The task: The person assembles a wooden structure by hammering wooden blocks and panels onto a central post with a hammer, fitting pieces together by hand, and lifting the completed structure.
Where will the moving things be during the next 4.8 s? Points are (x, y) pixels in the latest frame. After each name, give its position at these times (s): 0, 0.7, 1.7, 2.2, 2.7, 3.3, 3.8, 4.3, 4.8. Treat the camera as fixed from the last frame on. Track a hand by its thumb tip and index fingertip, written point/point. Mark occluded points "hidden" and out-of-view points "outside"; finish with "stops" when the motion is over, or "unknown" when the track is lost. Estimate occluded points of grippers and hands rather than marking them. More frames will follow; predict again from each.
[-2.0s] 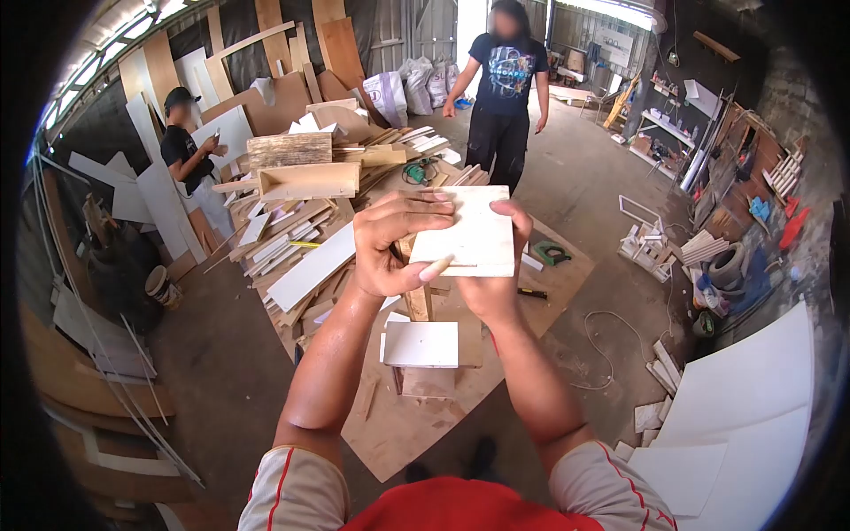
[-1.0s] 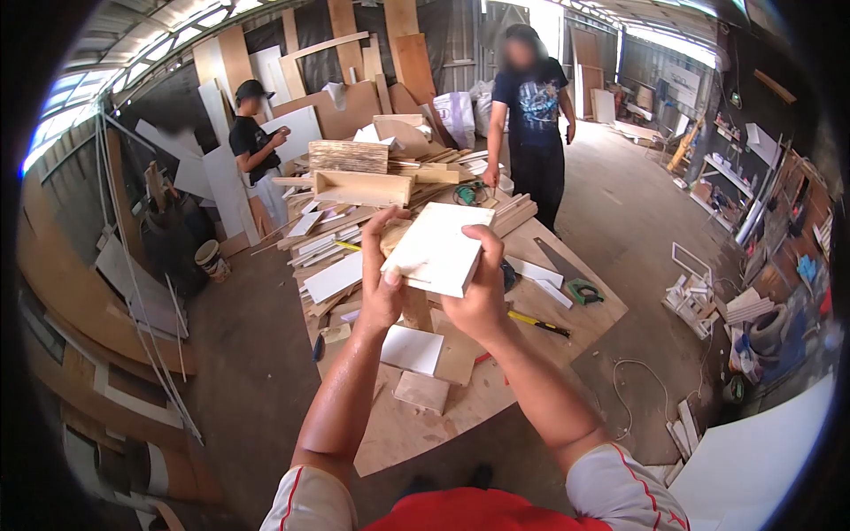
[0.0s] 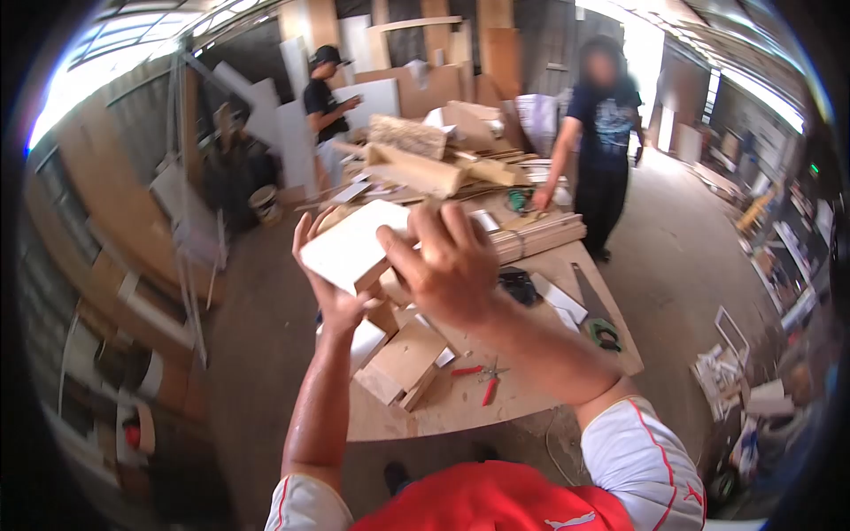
square pale wooden board: (356, 246) (364, 250) (328, 254) (330, 263) (339, 251) (360, 254) (357, 252) (370, 237) (359, 243)
wooden post structure with shelves: (392, 308) (387, 319) (386, 316) (386, 314) (380, 310) (388, 302) (389, 307) (395, 305) (405, 319)
left hand: (388, 301)/(302, 215) (409, 264)/(341, 236) (391, 258)/(379, 243) (383, 259)/(377, 238) (328, 262)/(331, 213) (371, 254)/(358, 221) (329, 290)/(340, 214) (380, 253)/(359, 219) (379, 254)/(353, 248)
right hand: (400, 256)/(394, 235) (403, 242)/(387, 225) (367, 264)/(338, 241) (377, 273)/(339, 256) (382, 268)/(345, 249) (398, 263)/(365, 245) (406, 264)/(370, 245) (395, 249)/(372, 228) (385, 260)/(357, 236)

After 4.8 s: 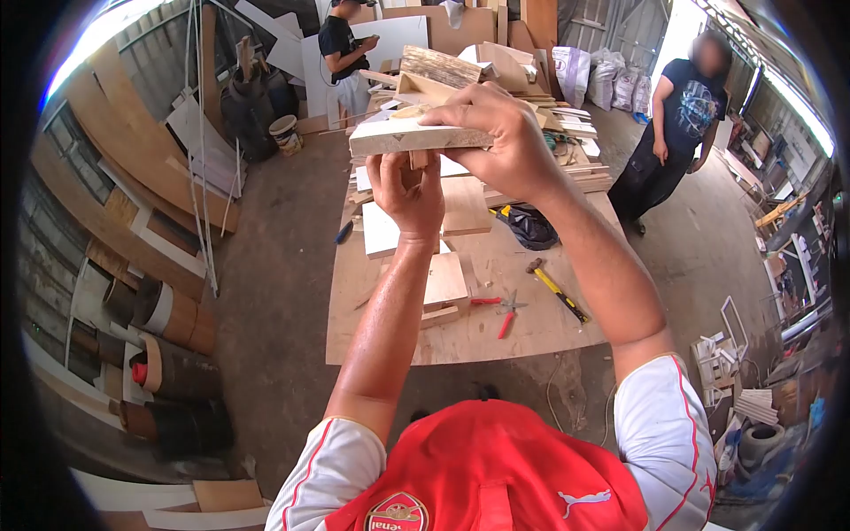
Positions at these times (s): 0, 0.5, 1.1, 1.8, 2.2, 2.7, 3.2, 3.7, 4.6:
square pale wooden board: (417, 135) (410, 142) (409, 135) (405, 139) (395, 141) (398, 141) (391, 144) (390, 139) (385, 129)
wooden post structure with shelves: (441, 232) (433, 232) (422, 211) (428, 211) (431, 210) (433, 208) (435, 190) (442, 184) (434, 208)
yellow-handled hammer: (556, 289) (556, 289) (556, 289) (556, 289) (556, 289) (554, 287) (553, 286) (552, 285) (574, 133)
left hand: (430, 154)/(406, 144) (429, 154)/(391, 138) (407, 179)/(354, 131) (380, 150)/(356, 116) (381, 145)/(354, 115) (381, 143)/(358, 110) (355, 147)/(359, 112) (352, 151)/(360, 109) (344, 146)/(366, 110)
right hand: (447, 149)/(425, 118) (456, 151)/(423, 130) (455, 149)/(421, 128) (436, 153)/(417, 126) (425, 158)/(410, 129) (436, 161)/(415, 113) (510, 224)/(518, 204) (555, 299)/(566, 290) (577, 151)/(572, 137)

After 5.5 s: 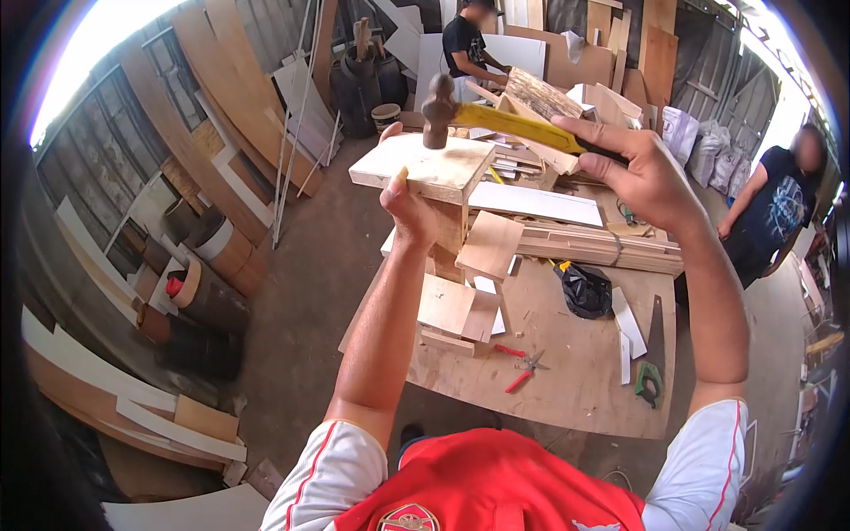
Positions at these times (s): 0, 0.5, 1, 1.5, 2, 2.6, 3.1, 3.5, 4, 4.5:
square pale wooden board: (422, 165) (431, 163) (433, 161) (436, 161) (438, 165) (428, 185) (427, 197) (427, 186) (433, 172) (425, 187)
wooden post structure with shelves: (449, 236) (453, 237) (453, 239) (456, 238) (459, 239) (465, 269) (471, 278) (475, 271) (477, 264) (462, 267)
yellow-handled hammer: (518, 126) (520, 124) (511, 112) (589, 190) (578, 350) (579, 366) stops
left hand: (389, 168)/(403, 125) (395, 167)/(406, 125) (401, 166)/(408, 125) (401, 168)/(411, 125) (399, 182)/(403, 131) (450, 202)/(405, 179) (459, 201)/(434, 187) (444, 204)/(431, 188) (454, 193)/(437, 183) (454, 202)/(422, 186)
right hand: (582, 162)/(561, 121) (581, 153)/(556, 116) (576, 143)/(553, 106) (600, 232)/(606, 231) (579, 365)/(586, 367) (528, 249)/(560, 185) (475, 199)/(453, 162) (476, 185)/(455, 156) (478, 169)/(455, 145) (471, 173)/(451, 140)

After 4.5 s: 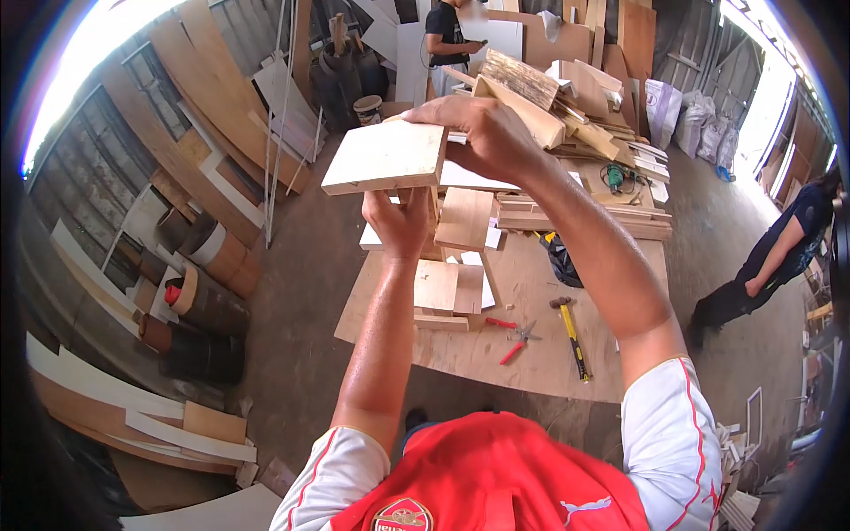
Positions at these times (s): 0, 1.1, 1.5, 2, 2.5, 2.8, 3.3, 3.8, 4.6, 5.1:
square pale wooden board: (386, 157) (540, 313) stops
wooden post structure with shelves: (434, 232) (426, 224) (420, 219) (415, 226) (414, 225) (415, 223) (415, 220) (413, 195) (399, 213) (510, 328)
left hand: (421, 172)/(391, 161) (425, 200)/(406, 189) (425, 200)/(407, 183) (421, 202)/(409, 180) (423, 199)/(411, 180) (426, 195)/(412, 178) (425, 186)/(420, 171) (413, 118)/(405, 119) (420, 162)/(421, 127) (556, 310)/(586, 263)
right hand: (431, 142)/(409, 114) (541, 322)/(544, 330) (461, 278)/(465, 283) (436, 273)/(439, 281) (432, 269)/(438, 278) (436, 269)/(435, 276) (478, 272)/(477, 279) (476, 325)/(474, 331) (478, 324)/(495, 315) (624, 293)/(689, 225)

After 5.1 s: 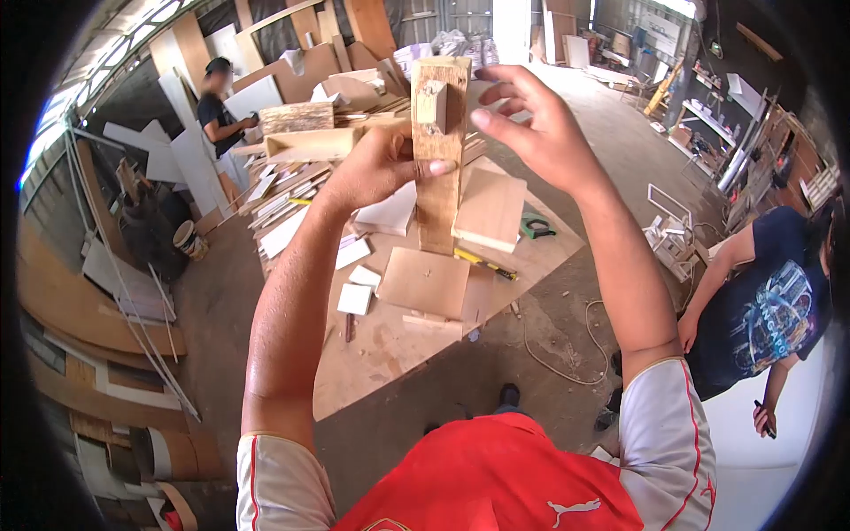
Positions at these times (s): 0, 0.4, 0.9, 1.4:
wooden post structure with shelves: (437, 210) (588, 184) (658, 161) (667, 147)
left hand: (451, 168)/(445, 146) (588, 166)/(589, 145) (574, 157)/(570, 153) (536, 206)/(534, 213)
right hand: (473, 118)/(479, 78) (605, 133)/(587, 71) (662, 125)/(664, 103) (674, 114)/(690, 110)

